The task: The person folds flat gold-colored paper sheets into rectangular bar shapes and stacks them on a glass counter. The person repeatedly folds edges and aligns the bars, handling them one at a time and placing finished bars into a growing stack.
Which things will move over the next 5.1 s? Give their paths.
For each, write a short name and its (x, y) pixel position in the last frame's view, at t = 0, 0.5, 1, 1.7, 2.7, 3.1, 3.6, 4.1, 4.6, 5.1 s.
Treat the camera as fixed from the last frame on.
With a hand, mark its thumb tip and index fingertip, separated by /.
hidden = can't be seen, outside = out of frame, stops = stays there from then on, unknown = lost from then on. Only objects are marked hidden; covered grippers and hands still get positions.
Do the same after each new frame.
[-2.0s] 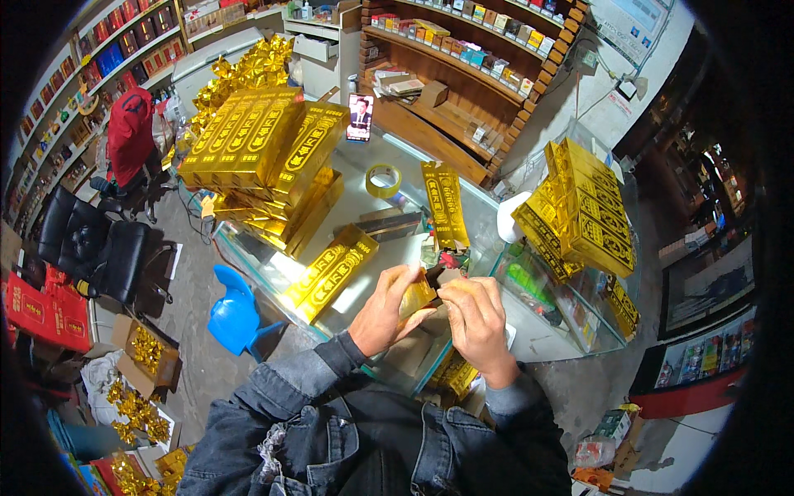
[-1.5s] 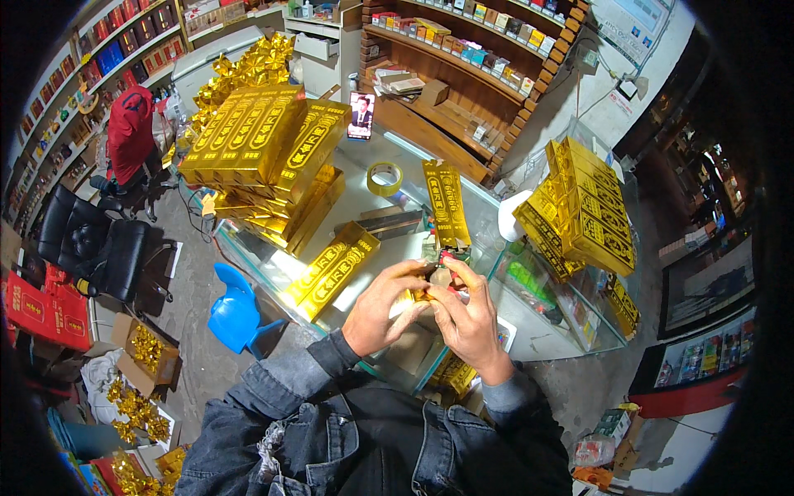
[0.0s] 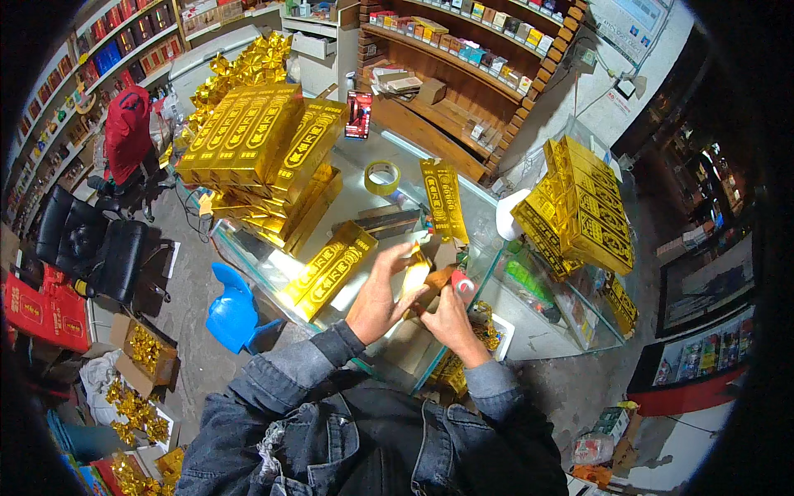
gold paper bar: (421, 280) (424, 283) (427, 289) (433, 295) (355, 276) (350, 271) (350, 268) (346, 274) stops
gold paper bar: (443, 201) (443, 201) (443, 201) (443, 201) (443, 201) (441, 188) (439, 198) (395, 223) (465, 257) (445, 283)
left hand: (423, 295)/(411, 249) (425, 303)/(436, 270) (431, 299)/(433, 273) (440, 314)/(431, 281) (374, 292)/(369, 252) (358, 284)/(365, 254) (385, 286)/(383, 251) (411, 264)/(410, 247) (379, 308)/(419, 294) (378, 325)/(420, 309)
right hand: (415, 305)/(431, 278) (443, 305)/(453, 282) (450, 294)/(446, 279) (449, 286)/(446, 273) (434, 232)/(458, 219) (432, 232)/(458, 217) (439, 221)/(467, 213) (409, 296)/(422, 270) (457, 223)/(472, 189) (451, 219)/(460, 207)

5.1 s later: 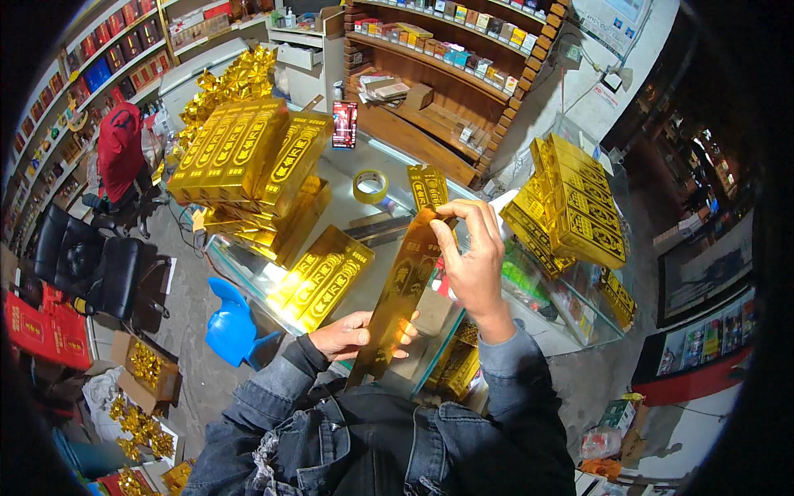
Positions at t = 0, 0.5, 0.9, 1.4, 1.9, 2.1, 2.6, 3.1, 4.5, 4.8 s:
gold paper bar: (399, 295) (393, 321) (406, 331) (408, 277) (438, 261) (412, 282) (407, 286) (414, 292) (416, 268) (413, 277)
left hand: (370, 333)/(412, 315) (373, 357)/(401, 325) (388, 372)/(404, 327) (402, 326)/(394, 292) (417, 324)/(402, 278) (416, 309)/(408, 262) (412, 307)/(419, 276) (419, 309)/(421, 294) (421, 290)/(390, 242) (412, 305)/(413, 277)
right hand: (436, 225)/(444, 213) (442, 309)/(434, 297) (449, 351)/(453, 329) (445, 274)/(441, 249) (451, 247)/(457, 253) (424, 285)/(437, 255) (435, 297)/(433, 287) (444, 286)/(444, 268) (406, 311)/(427, 279) (432, 301)/(447, 273)

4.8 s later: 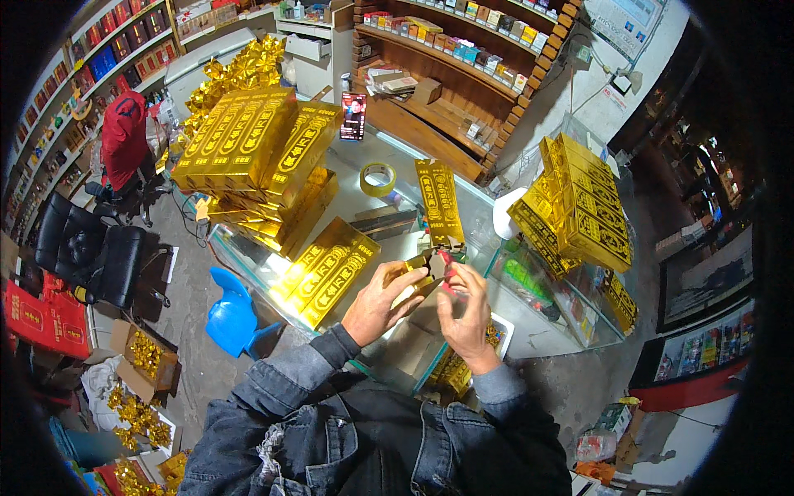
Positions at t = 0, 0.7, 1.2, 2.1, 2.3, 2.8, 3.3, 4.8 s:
gold paper bar: (344, 278) (344, 278) (344, 278) (381, 288) (385, 286) (387, 282) stops
gold paper bar: (422, 273) (422, 287) (418, 292) (401, 290) (406, 287) (407, 284) stops
gold paper bar: (326, 270) (326, 270) (326, 270) (361, 287) (365, 284) (368, 281) stops
gold paper bar: (311, 262) (311, 262) (311, 262) (341, 280) (345, 278) stops
left hand: (418, 300)/(419, 273) (422, 307)/(426, 293) (427, 310)/(409, 283) (356, 310)/(336, 276) (371, 330)/(351, 280) (358, 338)/(362, 297) (358, 337)/(362, 297) (366, 337)/(361, 298)
right hand: (438, 297)/(454, 269) (449, 275)/(440, 261) (441, 285)/(437, 266) (404, 286)/(414, 280) (403, 303)/(421, 273) (395, 340)/(398, 303) stops

